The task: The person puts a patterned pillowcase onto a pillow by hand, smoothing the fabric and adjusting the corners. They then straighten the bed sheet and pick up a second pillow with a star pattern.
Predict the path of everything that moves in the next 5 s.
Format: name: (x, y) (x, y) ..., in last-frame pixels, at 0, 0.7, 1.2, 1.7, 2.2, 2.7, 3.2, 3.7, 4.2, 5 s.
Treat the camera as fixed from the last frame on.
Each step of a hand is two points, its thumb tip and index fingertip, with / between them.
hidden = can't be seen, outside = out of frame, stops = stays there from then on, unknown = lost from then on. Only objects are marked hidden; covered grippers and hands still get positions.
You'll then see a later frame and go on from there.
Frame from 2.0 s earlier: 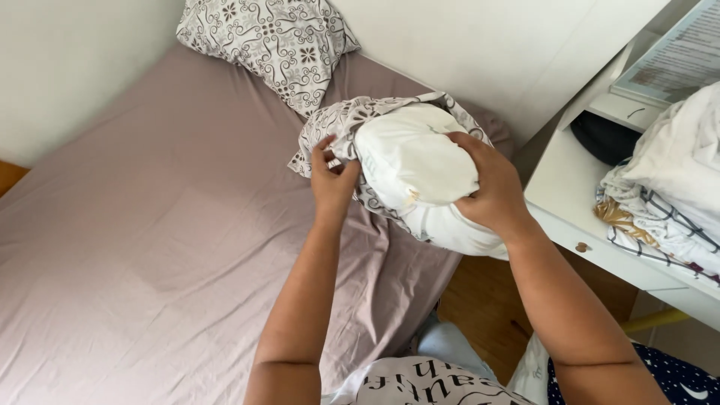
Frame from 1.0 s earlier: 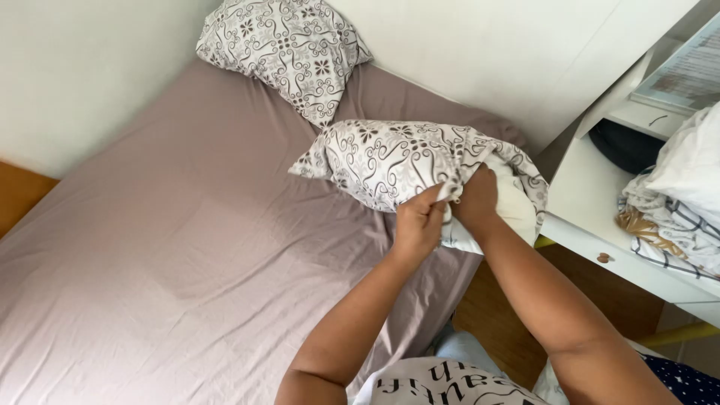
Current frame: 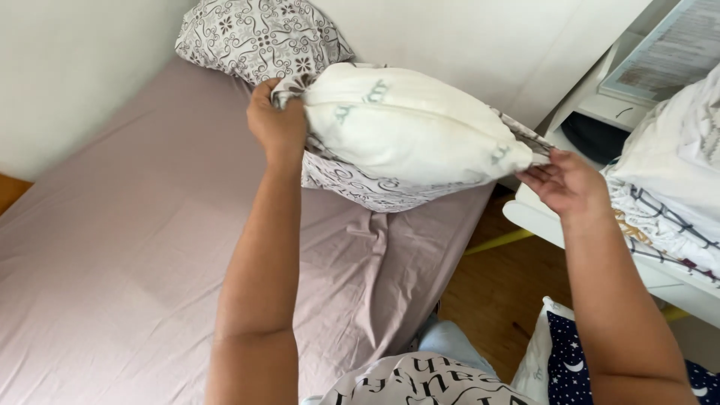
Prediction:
white pillow: (405, 126) (444, 90) (392, 106) (383, 109) (264, 73) (265, 219) (271, 245) (270, 254) (269, 263) (249, 261)
patterned pillowcase: (366, 189) (450, 204) (453, 216) (460, 215) (418, 165) (404, 231) (391, 246) (371, 226) (400, 227) (373, 214)
left hand: (297, 99)/(289, 81) (301, 95)/(292, 80) (504, 189)/(520, 103) (495, 167)/(487, 120) (381, 14)/(366, 17) (292, 153)/(290, 163) (283, 189)/(289, 203) (259, 212)/(246, 196) (402, 192)/(404, 181) (346, 180)/(339, 172)
right hand: (550, 149)/(544, 147) (584, 75)/(591, 60) (543, 89)/(562, 95) (531, 82)/(544, 79) (505, 252)/(517, 217) (527, 194)/(531, 186) (458, 237)/(462, 244) (431, 203)/(436, 208) (443, 260)/(451, 267) (448, 247)/(450, 253)

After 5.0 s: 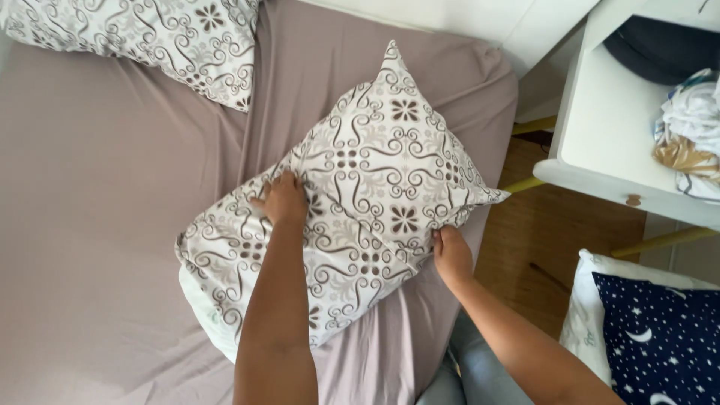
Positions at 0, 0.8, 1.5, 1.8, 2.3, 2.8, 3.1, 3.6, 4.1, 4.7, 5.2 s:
white pillow: (210, 315) (223, 329) (238, 332) (238, 329) (227, 330) (253, 327) (242, 328) (223, 332) (231, 330) (209, 326) (217, 315)
patterned pillowcase: (343, 214) (328, 199) (333, 205) (339, 204) (355, 211) (369, 218) (361, 222) (347, 218) (352, 225) (350, 229) (368, 245)
left hand: (301, 180)/(290, 171) (367, 212)/(366, 198) (375, 203)/(375, 180) (383, 208)/(385, 198) (413, 218)/(403, 203) (435, 240)/(434, 222) (408, 231)/(414, 227) (384, 232)/(386, 228) (416, 197)/(393, 193) (329, 175)/(304, 160) (341, 218)/(328, 212)
right hand: (435, 232)/(439, 237) (393, 248)/(392, 245) (416, 253)/(413, 248) (437, 237)/(436, 223) (466, 206)/(468, 189) (502, 233)/(526, 242) (467, 245)/(472, 255) (452, 223)/(470, 224) (408, 257)/(415, 258) (417, 260)/(428, 267) (429, 177)/(456, 187)

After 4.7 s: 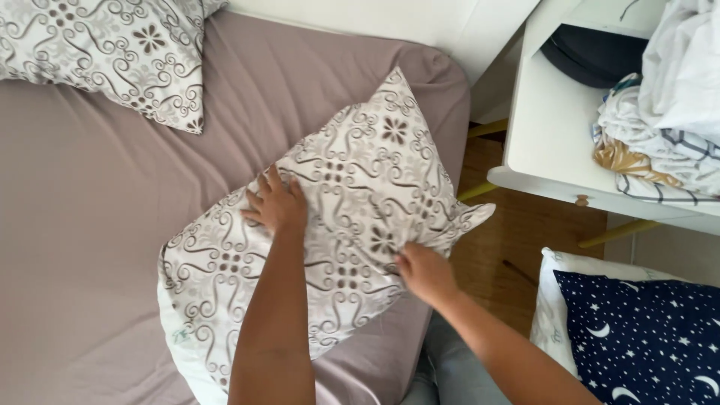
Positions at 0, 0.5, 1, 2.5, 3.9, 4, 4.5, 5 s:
white pillow: (183, 343) (190, 331) (183, 348) (211, 375) hidden hidden hidden hidden
patterned pillowcase: (324, 231) (342, 245) (339, 247) (352, 237) (361, 241) (357, 243) (353, 242) (369, 244)
left hand: (298, 178)/(272, 164) (313, 220)/(300, 215) (316, 198)/(301, 184) (345, 263)/(334, 227) (312, 215)/(310, 218) (281, 217)/(285, 214) (272, 256)/(266, 255) (322, 208)/(313, 210)
right hand: (393, 255)/(405, 261) (397, 172)/(424, 180) (375, 205)/(390, 210) (409, 186)/(413, 186) (494, 123)/(509, 112) (484, 127)/(509, 114) (472, 158)/(479, 144) (502, 203)/(487, 177)

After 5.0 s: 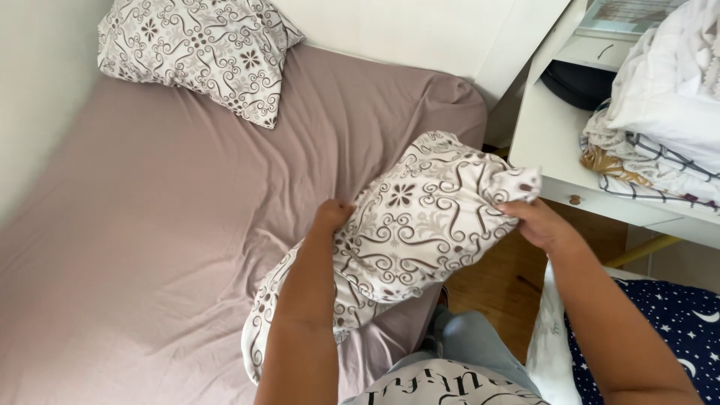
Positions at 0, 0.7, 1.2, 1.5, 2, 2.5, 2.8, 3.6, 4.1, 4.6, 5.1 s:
white pillow: hidden hidden hidden (195, 243) (211, 260) (206, 254) (203, 257) (218, 250) (195, 283) (196, 222) (195, 214)
patterned pillowcase: (388, 236) (417, 224) (410, 158) (368, 225) (363, 251) (361, 248) (356, 246) (375, 239) (357, 243) (352, 251) (356, 242)
left hand: (351, 204)/(342, 206) (338, 225)/(319, 226) (247, 171)/(256, 174) (250, 181)/(249, 177) (343, 182)/(338, 173) (325, 179)/(324, 183) (295, 188)/(291, 192) (253, 241)/(226, 237) (197, 217)/(194, 218) (216, 221)/(221, 232) (221, 204)/(233, 206)
right hand: (509, 202)/(499, 184) (492, 145)/(494, 125) (555, 137)/(546, 110) (489, 248)/(489, 227) (477, 209)/(476, 211) (470, 202)/(466, 199) (466, 198)/(464, 196) (466, 203)/(486, 190) (416, 191)/(428, 167) (386, 188)/(376, 155) (389, 180)/(391, 172)

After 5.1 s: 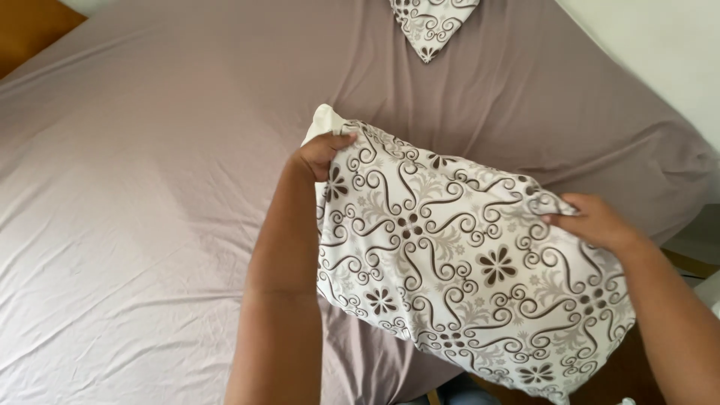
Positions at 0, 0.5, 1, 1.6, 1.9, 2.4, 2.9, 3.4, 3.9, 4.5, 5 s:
white pillow: (323, 124) outside (325, 163) (322, 178) (326, 190) (304, 159) (333, 97) outside (587, 55) outside (587, 51)
patterned pillowcase: (461, 259) (520, 99) (509, 188) (502, 196) (510, 196) (486, 189) (484, 187) (564, 244) (502, 219) (488, 199) (497, 220)
left hand: (355, 132)/(362, 138) (316, 54)/(345, 54) (356, 238)/(353, 231) (378, 216)/(363, 222) (384, 221)/(391, 213) (312, 195)/(302, 196) (330, 144)/(328, 154) (506, 118)/(437, 105) (390, 63)/(373, 43) (494, 78)/(462, 86) (404, 97)/(337, 42)
right hand: (543, 219)/(546, 208) (648, 212)/(655, 194) (519, 280)/(523, 259) (477, 228)/(511, 189) (478, 229)/(510, 190) (458, 246)/(483, 198) (475, 253)/(494, 201) outside outside (643, 154)/(689, 78) outside

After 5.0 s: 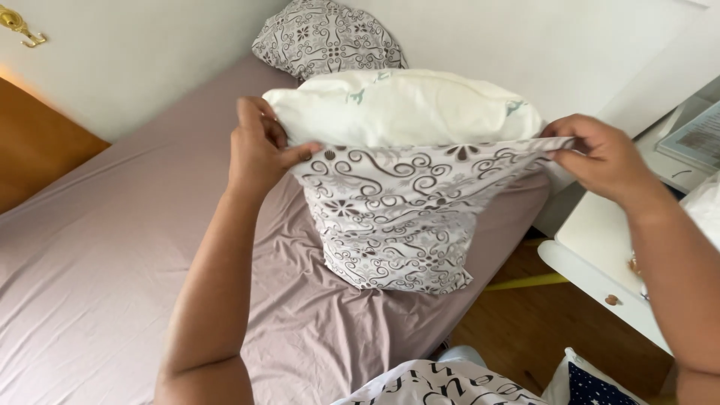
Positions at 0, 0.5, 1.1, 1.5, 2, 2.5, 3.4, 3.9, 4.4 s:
white pillow: (405, 110) (453, 172) (438, 200) (453, 204) (460, 230) (464, 221) (434, 237) (433, 235) (435, 183)
patterned pillowcase: (399, 214) (412, 253) (409, 269) (410, 276) (466, 154) (400, 274) (430, 287) (430, 288) (424, 250)
left hand: (319, 147)/(277, 125) (350, 179)/(356, 166) (373, 202)/(380, 166) (379, 200)/(400, 170) (401, 194)/(419, 152) (403, 126)/(410, 112) (409, 158)/(414, 147) (417, 162)/(423, 155) (391, 201)/(402, 160)
right hand: (552, 157)/(547, 145) (566, 165)/(556, 167) (518, 179)/(518, 162) (511, 124)/(510, 132) (501, 161)/(530, 131) (474, 173)/(471, 152) (419, 180)/(421, 160) (430, 166)/(428, 161) (454, 132)/(455, 139)

